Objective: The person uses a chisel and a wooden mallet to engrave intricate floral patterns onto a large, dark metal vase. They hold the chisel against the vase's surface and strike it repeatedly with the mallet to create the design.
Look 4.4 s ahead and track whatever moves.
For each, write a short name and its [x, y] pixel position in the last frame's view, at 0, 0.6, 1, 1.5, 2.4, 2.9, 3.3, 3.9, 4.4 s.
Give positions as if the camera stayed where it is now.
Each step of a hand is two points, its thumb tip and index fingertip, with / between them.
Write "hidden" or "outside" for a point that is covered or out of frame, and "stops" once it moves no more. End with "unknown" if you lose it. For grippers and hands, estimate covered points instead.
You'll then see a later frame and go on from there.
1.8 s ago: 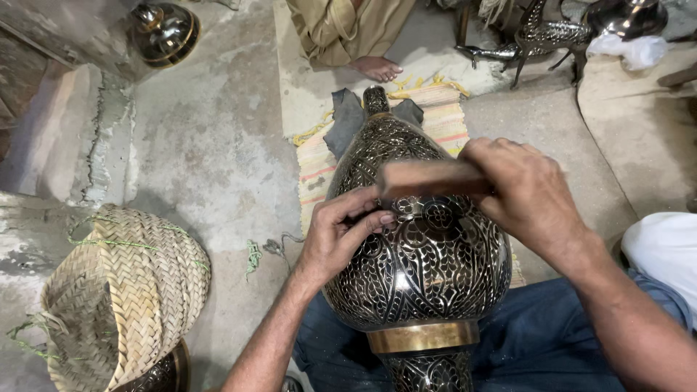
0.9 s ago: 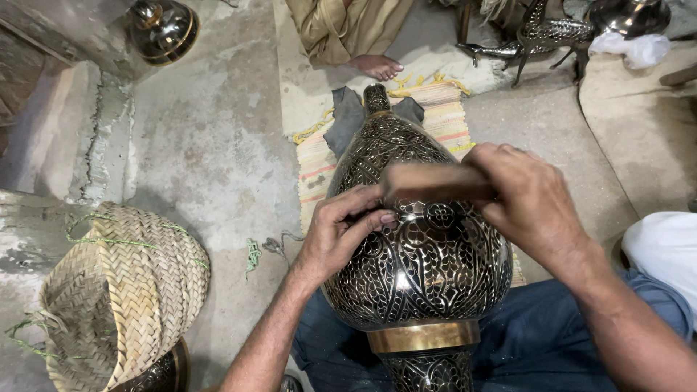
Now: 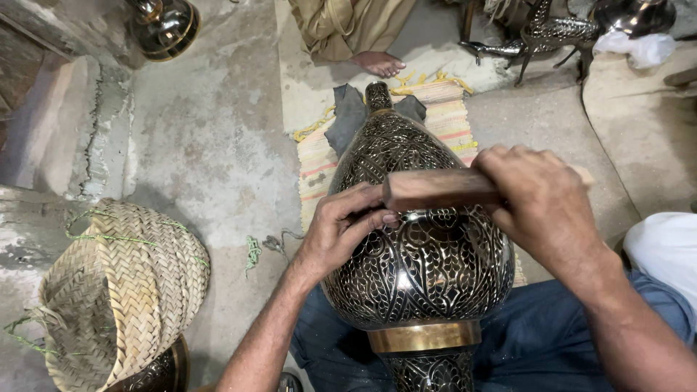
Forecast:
wooden mallet stick: [474, 187] [488, 170] [484, 174] [477, 182] [446, 149] [445, 152] [449, 145] [459, 108] [448, 157]
small metal chisel: [393, 202] [394, 202] [394, 204] [381, 205] [373, 194] stops
left hand: [392, 217]/[396, 191] [389, 220]/[397, 189] [389, 222]/[397, 190] [384, 217]/[386, 189] [378, 208]/[372, 184] stops
right hand: [488, 196]/[481, 169] [480, 198]/[488, 177] [480, 199]/[490, 177] [479, 201]/[482, 174] [451, 164]/[443, 138] [456, 164]/[443, 133] [456, 152]/[457, 136] [442, 145]/[448, 130] [464, 165]/[463, 145]

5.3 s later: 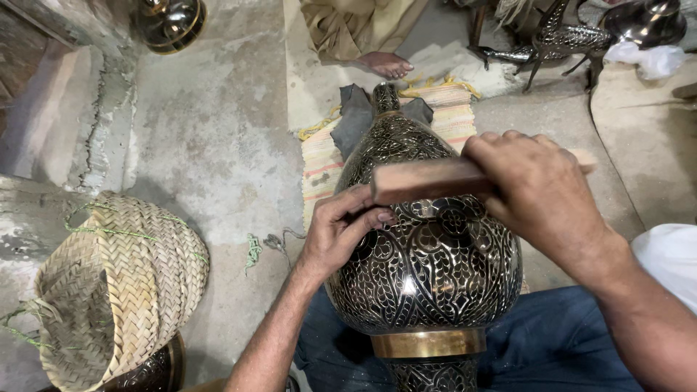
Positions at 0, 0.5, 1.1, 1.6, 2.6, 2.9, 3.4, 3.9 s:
wooden mallet stick: [468, 175] [467, 170] [464, 161] [441, 127] [446, 106] [450, 145] [455, 136] [455, 109]
small metal chisel: [384, 200] [385, 201] [373, 182] [375, 186] [378, 183] [379, 185] [376, 190] [376, 193]
left hand: [384, 213]/[388, 188] [384, 215]/[384, 185] [379, 196]/[371, 171] [382, 199]/[373, 175] [382, 199]/[373, 173] [382, 201]/[372, 179] [376, 205]/[370, 177] [378, 208]/[377, 179]
right hand: [478, 180]/[475, 157] [483, 174]/[478, 160] [476, 173]/[462, 144] [445, 143]/[431, 117] [434, 148]/[419, 114] [450, 159]/[437, 141] [451, 153]/[440, 111] [441, 137]/[445, 120]

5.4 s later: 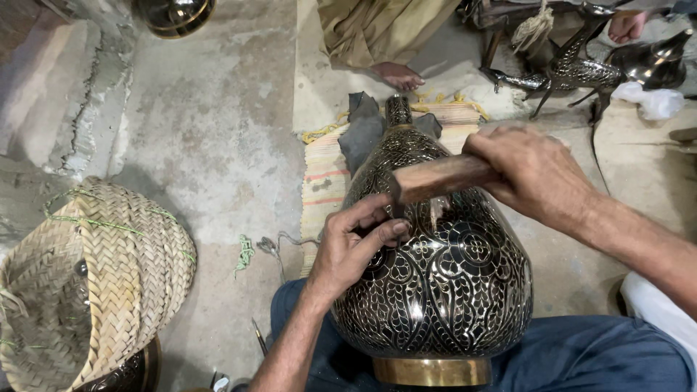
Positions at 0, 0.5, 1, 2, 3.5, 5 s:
wooden mallet stick: [474, 171] [478, 162] [467, 162] [514, 198] [546, 178] [518, 200]
small metal chisel: [396, 211] [396, 208] [390, 209] [390, 179] [452, 207] [456, 212]
left hand: [396, 223]/[394, 196] [395, 225]/[393, 199] [390, 224]/[392, 197] [398, 194]/[398, 168] [450, 223]/[450, 195] [454, 225]/[460, 195]
right hand: [471, 180]/[475, 160] [473, 176]/[471, 155] [472, 188]/[466, 163] [511, 207]/[519, 188] [525, 199]/[520, 152] [525, 212]/[521, 176]

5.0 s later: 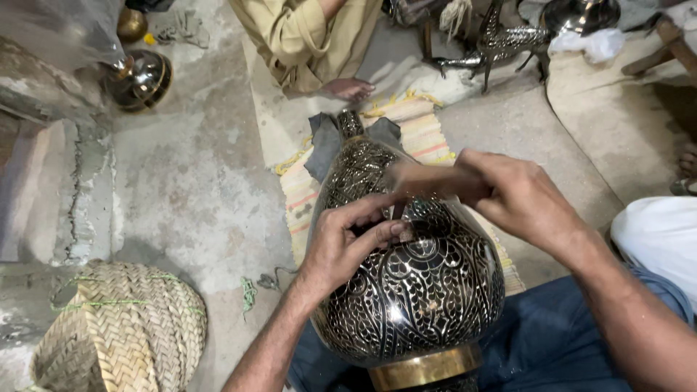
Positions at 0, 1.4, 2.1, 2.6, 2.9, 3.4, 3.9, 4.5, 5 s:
wooden mallet stick: [463, 182] [451, 172] [449, 182] [453, 182] [472, 161] [486, 159] [482, 171] [475, 197] [487, 191]
small metal chisel: [397, 211] [382, 208] [379, 208] [385, 209] [387, 206] [388, 208] [388, 210] [390, 212] [394, 215]
left hand: [396, 225]/[399, 193] [382, 222]/[383, 196] [378, 222]/[381, 193] [381, 223]/[384, 194] [382, 222]/[388, 195] [382, 225]/[392, 197] [383, 229]/[394, 201] stops
right hand: [473, 192]/[457, 159] [459, 181]/[447, 161] [458, 196]/[454, 169] [461, 196]/[448, 161] [456, 188]/[463, 174] [464, 193]/[466, 171] [465, 206]/[461, 178] [487, 211]/[474, 181] [485, 214]/[475, 185]

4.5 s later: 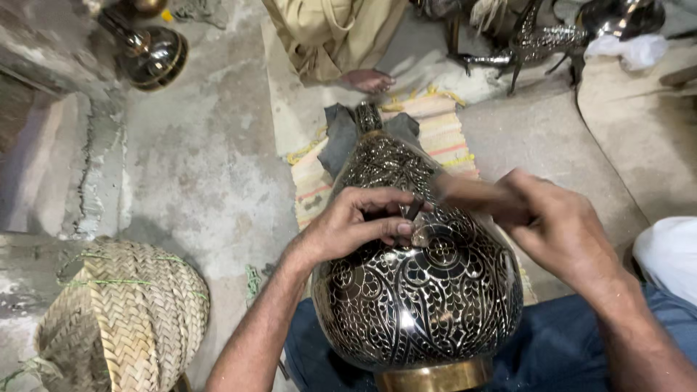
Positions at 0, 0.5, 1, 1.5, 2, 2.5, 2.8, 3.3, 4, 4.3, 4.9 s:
wooden mallet stick: [501, 201] [515, 196] [535, 174] [548, 169] [573, 162] [514, 201] [503, 206] [508, 208] [486, 217] [472, 191] [419, 133]
small metal chisel: [413, 211] [416, 215] [417, 216] [417, 217] [414, 218] [412, 223] [410, 223] [412, 225] [412, 224] [398, 211] [349, 193]
left hand: [407, 228]/[421, 202] [408, 231]/[420, 203] [404, 230]/[421, 205] [402, 229]/[421, 205] [401, 234]/[420, 207] [401, 234]/[419, 209] [400, 237]/[416, 210] [401, 238]/[419, 213] [399, 237]/[418, 215] [392, 225]/[403, 198] [359, 204]/[345, 194]
right hand: [512, 217]/[501, 185] [511, 220]/[503, 189] [503, 205]/[515, 193] [509, 209]/[514, 203] [515, 200]/[517, 199] [528, 207]/[526, 191] [511, 217]/[514, 192] [512, 224]/[496, 203] [502, 231]/[501, 199] [492, 205]/[488, 178] [419, 146]/[409, 122]

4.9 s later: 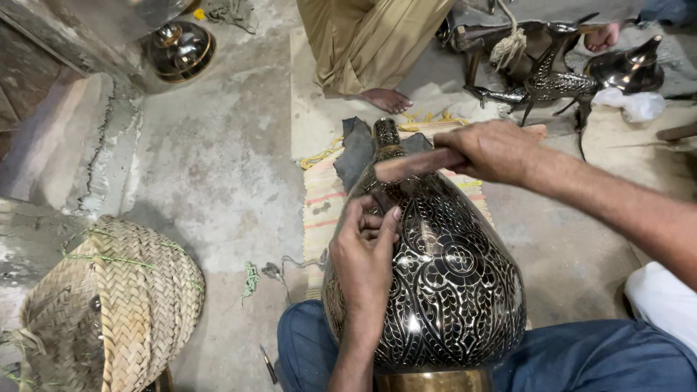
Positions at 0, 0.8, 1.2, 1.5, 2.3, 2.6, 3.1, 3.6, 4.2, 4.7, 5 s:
wooden mallet stick: [449, 157] [424, 153] [418, 128] [420, 128] [429, 144] [431, 142] [451, 94] [441, 165] [445, 109] [442, 130] [442, 171]
right hand: [447, 169]/[441, 146] [431, 166]/[419, 154] [421, 157]/[414, 138] [419, 161]/[427, 157] [435, 173]/[418, 155] [428, 170]/[415, 141] [421, 102]/[423, 93] [454, 181]/[434, 160] [430, 137]/[440, 125] [437, 163]/[442, 148] [455, 191]/[444, 171]

